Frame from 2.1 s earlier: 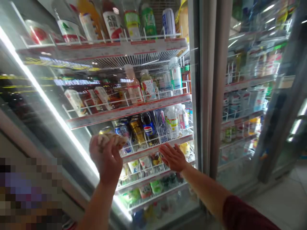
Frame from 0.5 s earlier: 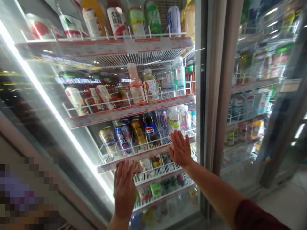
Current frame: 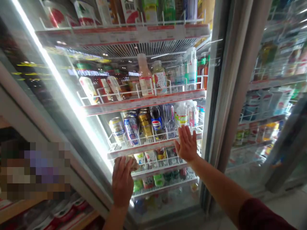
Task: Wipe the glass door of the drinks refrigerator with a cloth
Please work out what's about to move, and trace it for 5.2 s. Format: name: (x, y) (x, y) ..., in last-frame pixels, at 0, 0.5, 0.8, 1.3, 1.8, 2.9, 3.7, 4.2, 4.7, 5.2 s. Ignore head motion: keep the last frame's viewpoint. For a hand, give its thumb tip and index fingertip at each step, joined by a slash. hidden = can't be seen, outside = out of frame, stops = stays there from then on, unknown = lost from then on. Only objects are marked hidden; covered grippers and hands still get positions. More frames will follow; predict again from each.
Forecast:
crumpled beige cloth: (127, 164) (135, 158) (138, 143) (153, 152) (147, 157) (113, 150) (120, 168) (136, 147) (151, 144) (158, 142)
left hand: (126, 164)/(130, 154) (134, 160)/(140, 150) (140, 151)/(146, 141) (153, 154)/(161, 146) (143, 158)/(152, 150) (116, 160)/(119, 148) (125, 168)/(119, 160) (136, 151)/(140, 142) (151, 152)/(160, 145) (157, 152)/(165, 145)

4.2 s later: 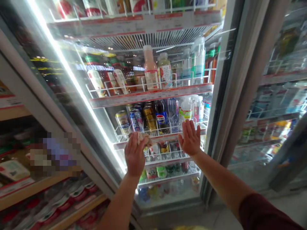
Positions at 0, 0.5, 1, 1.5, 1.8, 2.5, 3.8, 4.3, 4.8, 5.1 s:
crumpled beige cloth: (141, 139) (155, 136) (162, 135) (151, 131) (152, 154) (127, 137) (120, 135) (131, 124) (145, 125) (154, 127)
left hand: (141, 143)/(145, 134) (155, 144)/(164, 137) (161, 144)/(169, 137) (149, 140)/(158, 134) (149, 154)/(156, 149) (131, 144)/(135, 138) (123, 143)/(126, 135) (133, 133)/(140, 125) (148, 133)/(156, 128) (156, 133)/(164, 129)

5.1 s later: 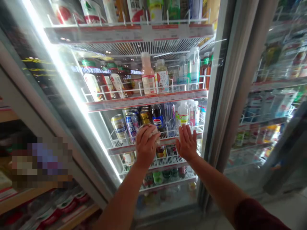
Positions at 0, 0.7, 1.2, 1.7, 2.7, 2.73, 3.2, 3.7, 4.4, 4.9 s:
crumpled beige cloth: (151, 133) (164, 141) (159, 147) (142, 142) (107, 144) (105, 144) (107, 144) (123, 136) (136, 115) (135, 103)
left hand: (153, 138)/(161, 135) (167, 142)/(171, 141) (163, 147)/(167, 147) (143, 144)/(150, 143) (112, 151)/(119, 148) (109, 150)/(116, 146) (111, 150)/(117, 145) (127, 145)/(132, 136) (141, 122)/(145, 116) (140, 116)/(147, 108)

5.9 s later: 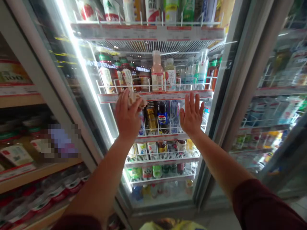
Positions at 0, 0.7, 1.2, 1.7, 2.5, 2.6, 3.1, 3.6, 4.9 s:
crumpled beige cloth: (133, 100) (142, 114) (127, 102) (118, 102) (126, 115) (116, 102) (118, 104) (130, 112) (142, 115)
left hand: (141, 111)/(145, 102) (140, 118)/(148, 112) (131, 115)/(137, 109) (123, 115)/(128, 104) (127, 122)/(134, 116) (123, 115)/(127, 106) (125, 112)/(127, 102) (134, 120)/(138, 110) (143, 123)/(151, 118)

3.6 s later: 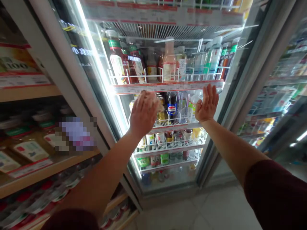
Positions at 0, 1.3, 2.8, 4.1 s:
crumpled beige cloth: (151, 102) (162, 105) (150, 115) (180, 92)
left hand: (154, 110)/(158, 100) (162, 112)/(171, 108) (151, 122)/(160, 119) (149, 113)/(147, 99)
right hand: (199, 101)/(203, 88) (198, 101)/(201, 86) (197, 101)/(200, 86) (178, 105)/(174, 95)

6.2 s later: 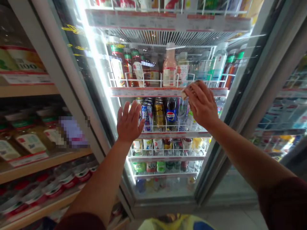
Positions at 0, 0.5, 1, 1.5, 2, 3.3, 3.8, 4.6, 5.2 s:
crumpled beige cloth: (190, 91) (192, 89) (185, 97) (172, 110) (170, 106) (171, 116) (196, 105) (205, 117) (207, 124)
right hand: (188, 107)/(183, 94) (189, 106)/(184, 91) (186, 109)/(183, 96) (181, 114)/(172, 105) (179, 111)/(170, 102) (177, 123)/(166, 117) (195, 117)/(191, 108) (204, 127)/(200, 121) (207, 130)/(206, 124)

